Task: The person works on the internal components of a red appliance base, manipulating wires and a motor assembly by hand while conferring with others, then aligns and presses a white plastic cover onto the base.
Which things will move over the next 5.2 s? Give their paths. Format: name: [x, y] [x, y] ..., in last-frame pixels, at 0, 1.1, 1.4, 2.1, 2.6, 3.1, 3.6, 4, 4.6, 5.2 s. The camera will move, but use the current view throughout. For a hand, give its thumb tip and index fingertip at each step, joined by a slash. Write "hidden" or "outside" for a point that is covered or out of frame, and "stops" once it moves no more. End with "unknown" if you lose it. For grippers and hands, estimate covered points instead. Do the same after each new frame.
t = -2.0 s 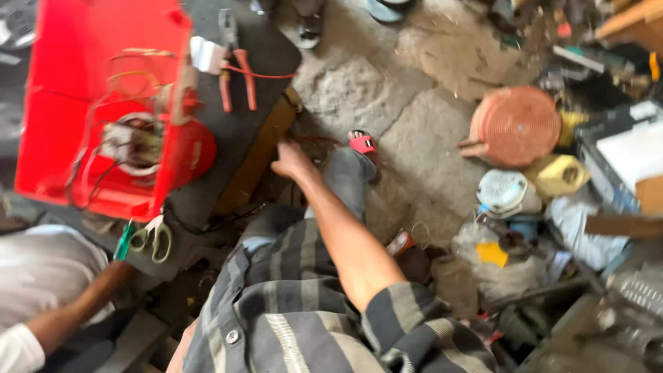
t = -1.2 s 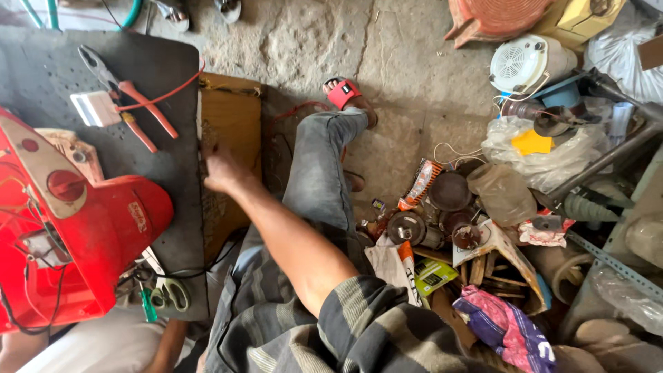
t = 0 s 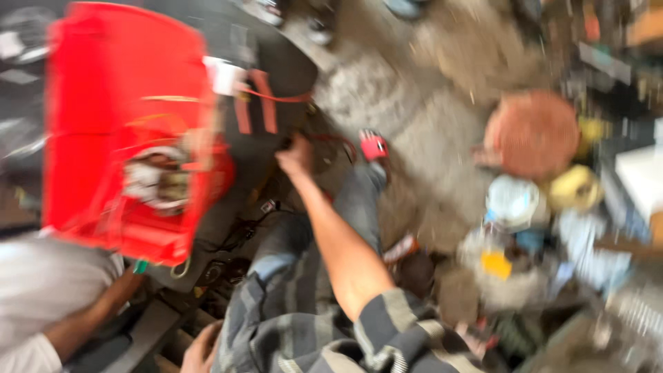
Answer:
red appliance base with motor: [133, 140] [145, 181] [168, 171] [165, 165] [167, 160] [159, 165] [165, 159] stops
left hand: [226, 322]/[228, 310] [129, 282]/[149, 254] [154, 268]/[164, 245] [152, 262]/[162, 240] [147, 267]/[158, 242] [145, 267]/[155, 244] [143, 267]/[153, 244] [140, 269]/[154, 246] [142, 270]/[154, 245] [145, 269]/[156, 246]
right hand: [277, 149]/[282, 133] [194, 242]/[199, 228] [219, 214]/[229, 202] [220, 208]/[226, 199] [228, 195]/[239, 192] [218, 206]/[229, 202] [230, 184]/[237, 193] [241, 175]/[241, 192] [243, 194]/[254, 180] [232, 198]/[240, 183]

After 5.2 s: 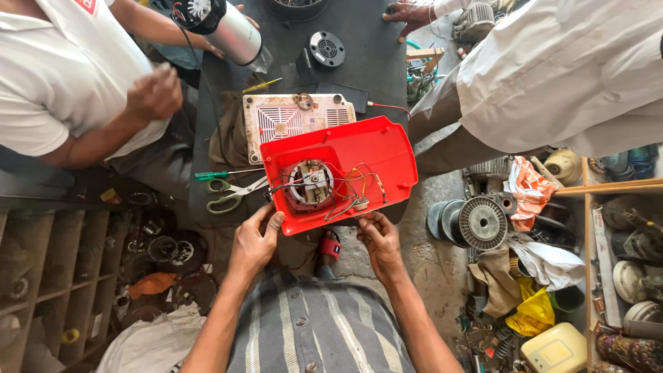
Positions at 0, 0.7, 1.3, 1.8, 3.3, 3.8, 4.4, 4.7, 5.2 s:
red appliance base with motor: [339, 173] [335, 172] [337, 171] [335, 172] [341, 179] [336, 178] [320, 173] stops
black power plug with cord: hidden hidden hidden hidden hidden [334, 245] [332, 266] [313, 272] [250, 272]
left hand: [281, 212]/[273, 201] [280, 212]/[272, 201] [281, 212]/[273, 202] [279, 213]/[271, 204] [278, 221]/[271, 220] [281, 219]/[271, 218] [266, 224]/[273, 227] [312, 289]/[305, 249] [264, 272]/[258, 283]
right hand: [364, 220]/[364, 216] [355, 219]/[366, 226] [359, 218]/[368, 222] [358, 218]/[368, 222] [332, 225]/[346, 224] [325, 243]/[338, 244] [333, 279]/[331, 260] [321, 288]/[313, 266] [382, 185]/[397, 170]

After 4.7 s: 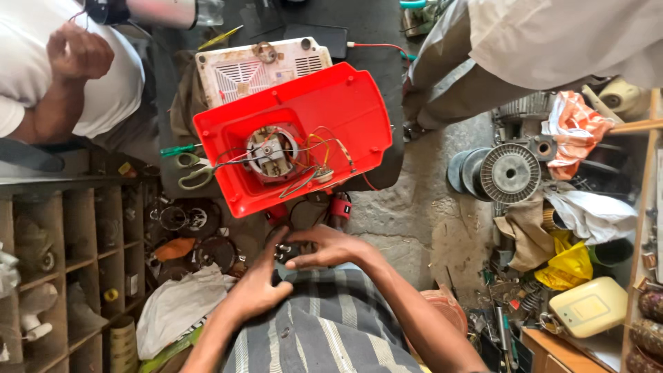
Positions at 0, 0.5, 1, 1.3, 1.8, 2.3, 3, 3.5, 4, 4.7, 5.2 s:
white charger with red cable: hidden [390, 139] [392, 158] [370, 204] [329, 197] [316, 192] [328, 200] [320, 211] hidden hidden hidden
black power plug with cord: [287, 252] [229, 252] [212, 210] [211, 205] [259, 224] [240, 230] [245, 239] [160, 232] [65, 225] hidden hidden
left hand: [285, 270]/[276, 228] [242, 251]/[241, 261] [231, 216]/[234, 220] [235, 214]/[233, 214] [257, 209]/[263, 216] [239, 210]/[243, 217] [242, 225]/[243, 225] [234, 243]/[227, 239] [76, 222]/[94, 224] [157, 190]/[149, 161] [209, 197]/[210, 189]
right hand: [294, 268]/[292, 243] [365, 149]/[382, 130] [375, 164]/[404, 150] [360, 211]/[381, 200] [327, 205]/[341, 193] [316, 202]/[331, 187] [323, 208]/[337, 194] [316, 218]/[333, 211] [329, 247]/[337, 234] [345, 170]/[353, 154] [284, 103]/[273, 84]

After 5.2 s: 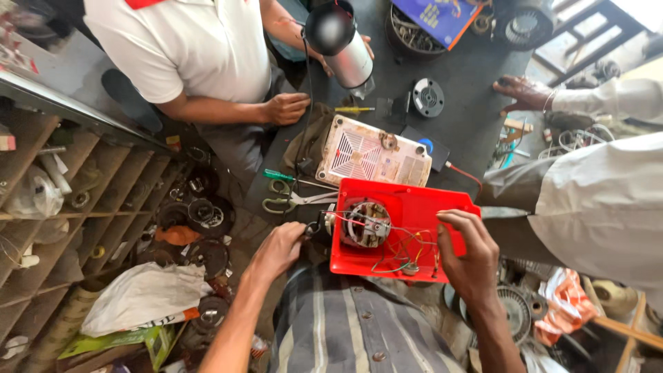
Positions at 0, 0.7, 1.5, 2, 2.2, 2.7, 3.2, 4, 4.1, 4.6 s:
red appliance base with motor: [404, 230] [413, 236] [417, 242] [415, 234] stops
white vented plastic cover: [374, 156] [374, 156] [374, 156] [374, 156] [374, 156] [374, 156] [374, 156] [386, 157] [387, 154] [406, 125]
small brown tape roll: [388, 141] [388, 141] [388, 141] [388, 141] [388, 141] [388, 141] [399, 133] [384, 121] stops
left hand: [300, 238]/[303, 232] [327, 231]/[343, 193] [335, 233]/[335, 224] [340, 229]/[335, 211] [351, 223]/[340, 198] [331, 229]/[321, 211] [287, 281]/[282, 270] [291, 296]/[290, 290] [286, 295]/[285, 290] [290, 303]/[288, 298]
right hand: [439, 229]/[441, 215] [405, 214]/[396, 191] [366, 250]/[361, 229] [351, 243]/[352, 229] [379, 228]/[379, 210] [456, 129]/[449, 123] [401, 139]/[394, 118] [399, 140]/[402, 132] [401, 137]/[404, 129] [433, 105]/[433, 94]

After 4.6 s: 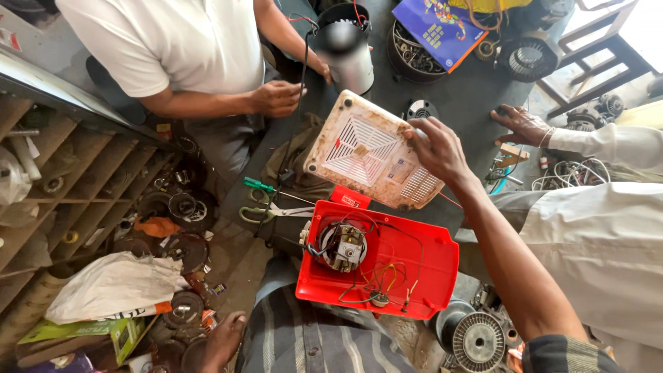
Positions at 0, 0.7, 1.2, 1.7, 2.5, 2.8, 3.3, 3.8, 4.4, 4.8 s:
white vented plastic cover: [375, 152] [411, 224] [376, 273] [368, 276] [378, 268] [376, 272] [377, 273] [377, 269] stops
left hand: [243, 316]/[243, 309] [251, 276]/[256, 265] [295, 281]/[292, 274] [298, 290]/[291, 271] [320, 295]/[292, 252] [321, 305]/[291, 261] [324, 310]/[289, 264] [308, 297]/[293, 259] [300, 291]/[295, 258] [311, 295]/[296, 251]
right hand: [407, 134]/[410, 122] [432, 185]/[428, 175] [392, 231]/[388, 217] [388, 239]/[386, 220] [440, 272]/[453, 253] [439, 273]/[450, 255] [441, 274]/[455, 257] [442, 270]/[455, 255] [452, 277]/[455, 256] [454, 271]/[454, 252]

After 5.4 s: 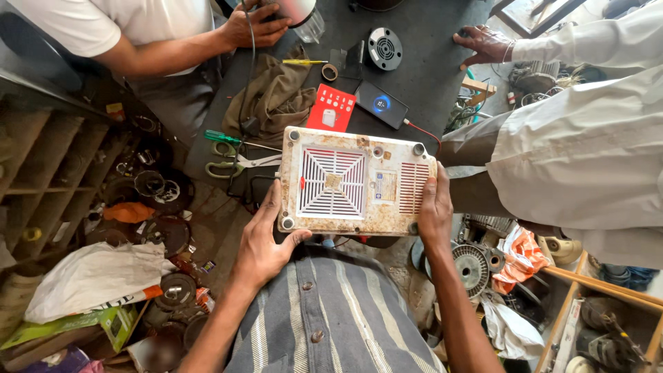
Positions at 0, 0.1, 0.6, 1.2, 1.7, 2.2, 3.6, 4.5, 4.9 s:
red appliance base with motor: [357, 194] [353, 189] [349, 175] [346, 176] [347, 175] [348, 174] [346, 197] hidden hidden
white vented plastic cover: [357, 181] [355, 177] [352, 155] [352, 147] [350, 149] [351, 154] [348, 187] stops
left hand: [307, 232]/[272, 177] [308, 227]/[272, 174] [307, 198]/[269, 148] [297, 183]/[279, 138] [299, 196]/[271, 139] [295, 199]/[268, 141] [336, 183]/[340, 151] [363, 211]/[371, 178] [355, 239]/[364, 179]
right hand: [431, 177]/[435, 159] [431, 174]/[433, 158] [427, 149]/[421, 137] [422, 149]/[426, 132] [423, 153]/[422, 135] [435, 159]/[431, 154] [414, 199]/[420, 183] [407, 164]/[426, 137] [389, 162]/[400, 133]

